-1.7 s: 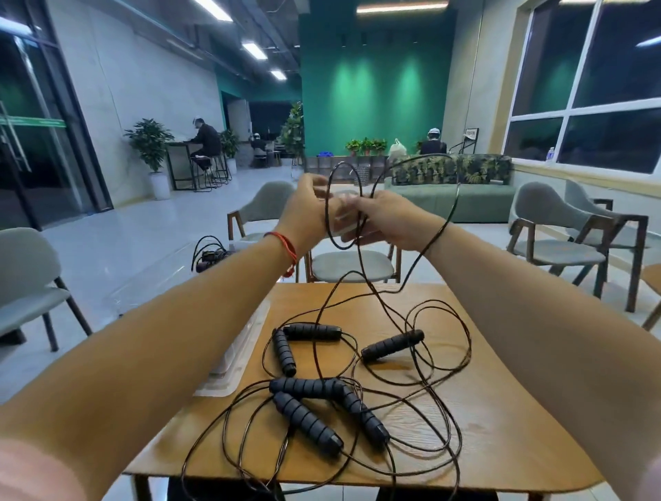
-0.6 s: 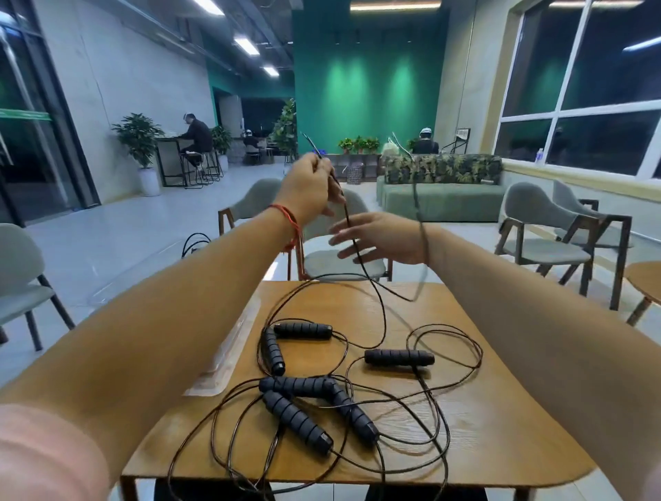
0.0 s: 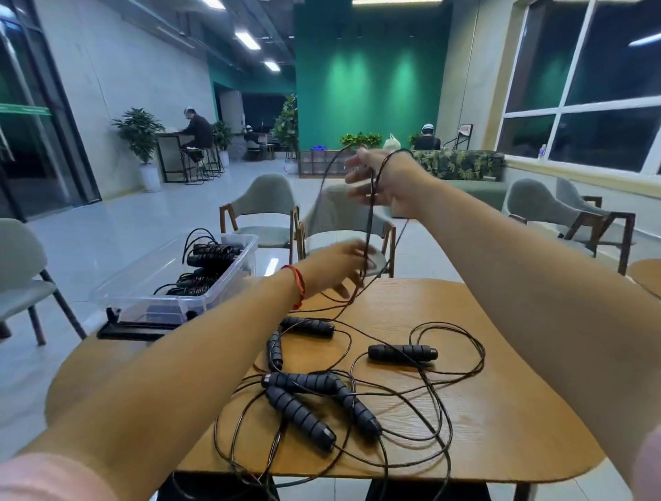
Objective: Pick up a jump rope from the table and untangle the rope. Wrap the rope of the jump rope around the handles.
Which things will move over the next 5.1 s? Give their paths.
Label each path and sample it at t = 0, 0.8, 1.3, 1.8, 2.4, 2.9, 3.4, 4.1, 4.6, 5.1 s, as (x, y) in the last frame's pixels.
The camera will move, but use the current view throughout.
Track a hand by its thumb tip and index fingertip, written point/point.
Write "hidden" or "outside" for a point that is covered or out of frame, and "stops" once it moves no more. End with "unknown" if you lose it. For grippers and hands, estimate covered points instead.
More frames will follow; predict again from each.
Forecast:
black jump rope with foam handles: (364, 243) (335, 240) (338, 216) (375, 239) (344, 221) (338, 237) (332, 305) (311, 321) (317, 315) (306, 302)
left hand: (366, 261)/(374, 256) (318, 125)/(332, 147) (358, 230)/(340, 205) (319, 232)/(322, 245) (288, 146)/(298, 123) (294, 184)/(305, 166) (295, 282)/(296, 275) (304, 303)/(298, 312) (329, 299)/(328, 299) (309, 281)/(306, 280)
right hand: (361, 151)/(348, 168) (316, 236)/(307, 238) (353, 107)/(339, 129) (389, 99)/(374, 118) (359, 158)/(352, 172) (364, 175)/(357, 187) (365, 253)/(370, 260) (327, 308)/(324, 303) (327, 310)/(332, 309) (383, 310)/(385, 309)

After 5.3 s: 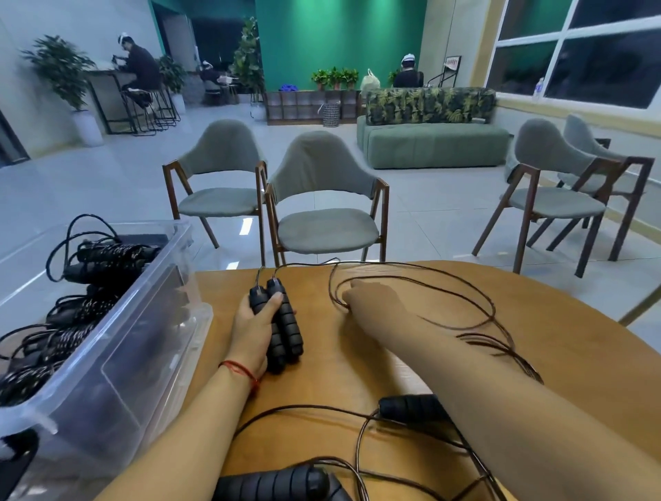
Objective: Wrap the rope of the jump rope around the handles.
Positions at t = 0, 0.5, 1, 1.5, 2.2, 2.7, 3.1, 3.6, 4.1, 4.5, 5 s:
black jump rope with foam handles: (277, 323) (289, 319) (308, 312) (312, 324) (319, 294) (312, 293) (286, 287) (249, 286) (284, 282) (328, 314) (329, 304)
left hand: (279, 293)/(276, 290) (298, 294)/(290, 286) (309, 287)/(310, 272) (303, 284)/(317, 272) (322, 319)/(312, 272) (310, 312)/(306, 282) (305, 289)/(306, 269) (270, 275)/(261, 270) (299, 274)/(277, 259) (332, 310)/(334, 320) (315, 299)/(328, 279)
right hand: (364, 301)/(355, 305) (361, 295)/(350, 266) (316, 282)/(309, 280) (310, 302)/(312, 302) (314, 285)/(316, 283) (324, 272)/(321, 260) (320, 283)/(322, 313) (330, 293)/(351, 308) (324, 275)/(332, 285) (307, 295)/(318, 294) (330, 281)/(328, 283)

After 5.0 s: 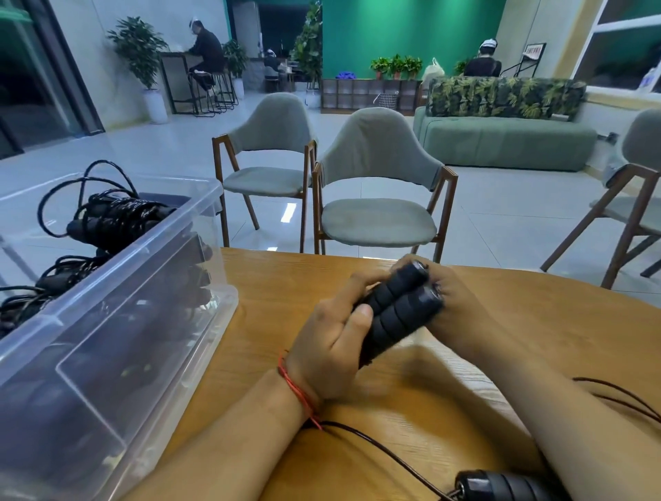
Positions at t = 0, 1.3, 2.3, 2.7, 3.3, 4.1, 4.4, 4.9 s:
black jump rope with foam handles: (390, 313) (319, 283) (404, 331) (396, 323) (295, 270) (302, 264) (345, 280) (365, 301)
left hand: (372, 303)/(392, 278) (295, 261)/(301, 277) (407, 366)/(406, 295) (407, 348)/(398, 290) (291, 249)/(310, 252) (321, 261)/(302, 254) (375, 294)/(339, 261) (373, 317)/(360, 291)
right hand: (393, 281)/(390, 283) (353, 317)/(364, 336) (394, 297)/(406, 328) (415, 325)/(404, 310) (369, 292)/(387, 311) (396, 261)/(387, 288) (384, 272)/(377, 304) (374, 263)/(385, 261)

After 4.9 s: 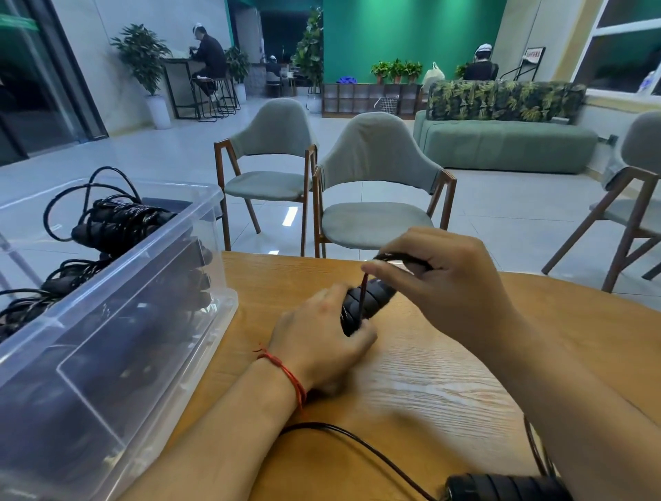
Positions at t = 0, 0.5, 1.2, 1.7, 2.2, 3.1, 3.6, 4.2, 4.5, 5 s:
black jump rope with foam handles: (362, 303) (350, 305) (379, 314) (306, 257) (318, 267) (383, 316) (275, 262) (338, 283) (386, 333) (357, 289)
left hand: (371, 319)/(359, 293) (365, 317)/(349, 285) (379, 341)/(384, 272) (324, 266)/(314, 260) (351, 276)/(312, 248) (399, 340)/(390, 278) (288, 251)/(277, 265) (362, 294)/(338, 267) (397, 357)/(398, 308) (373, 303)/(365, 267)
right hand: (371, 266)/(382, 264) (355, 281)/(363, 274) (404, 302)/(392, 304) (365, 293)/(380, 315) (373, 268)/(374, 278) (386, 293)/(389, 294) (371, 284)/(373, 293) (367, 279)/(368, 277) (383, 273)/(391, 274) (384, 276)/(380, 301)

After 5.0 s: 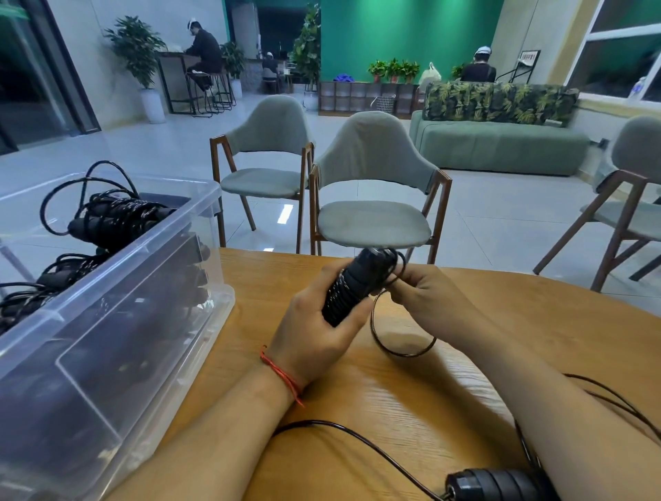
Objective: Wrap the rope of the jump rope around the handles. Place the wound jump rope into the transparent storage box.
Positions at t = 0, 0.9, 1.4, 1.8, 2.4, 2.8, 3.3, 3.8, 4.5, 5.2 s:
black jump rope with foam handles: (353, 287) (364, 309) (366, 293) (343, 270) (348, 271) (354, 281) (342, 218) (191, 124) (43, 244) (106, 268)
left hand: (368, 301)/(361, 265) (381, 329)/(374, 287) (376, 310)/(374, 271) (357, 277)/(347, 254) (345, 274)/(343, 245) (382, 288)/(345, 255) (358, 251)/(328, 205) (106, 95)/(145, 97) outside (11, 305)/(74, 279)
right hand: (379, 274)/(375, 299) (367, 287)/(375, 288) (383, 289)/(385, 296) (362, 279)/(345, 272) (367, 287)/(351, 265) (368, 297)/(351, 266) (342, 217)/(335, 216) (111, 151)/(152, 51) outside/(40, 231) (85, 272)/(93, 252)

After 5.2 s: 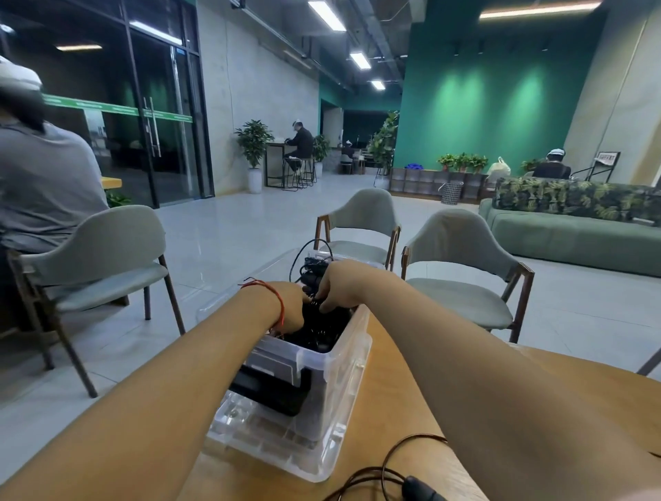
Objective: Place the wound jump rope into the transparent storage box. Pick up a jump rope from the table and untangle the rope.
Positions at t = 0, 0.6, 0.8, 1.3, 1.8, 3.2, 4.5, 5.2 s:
black jump rope with foam handles: (312, 308) (327, 301) (326, 301) (320, 303) stops
coiled black jump rope: (314, 272) (323, 266) (322, 265) (315, 276) (324, 279) (323, 278) (362, 277) (354, 289)
left hand: (290, 320)/(306, 312) (307, 294)/(308, 295) (303, 287)/(307, 285) (301, 253)/(303, 224) (317, 255)/(312, 267) (309, 278)/(304, 279) (366, 259)/(358, 250) (398, 499)/(402, 458)
right hand: (322, 309)/(319, 298) (334, 269)/(336, 247) (334, 267)/(333, 237) (324, 272)/(317, 272) (336, 272)/(317, 270) (327, 278)/(331, 277) (396, 272)/(387, 254) outside/(582, 496)

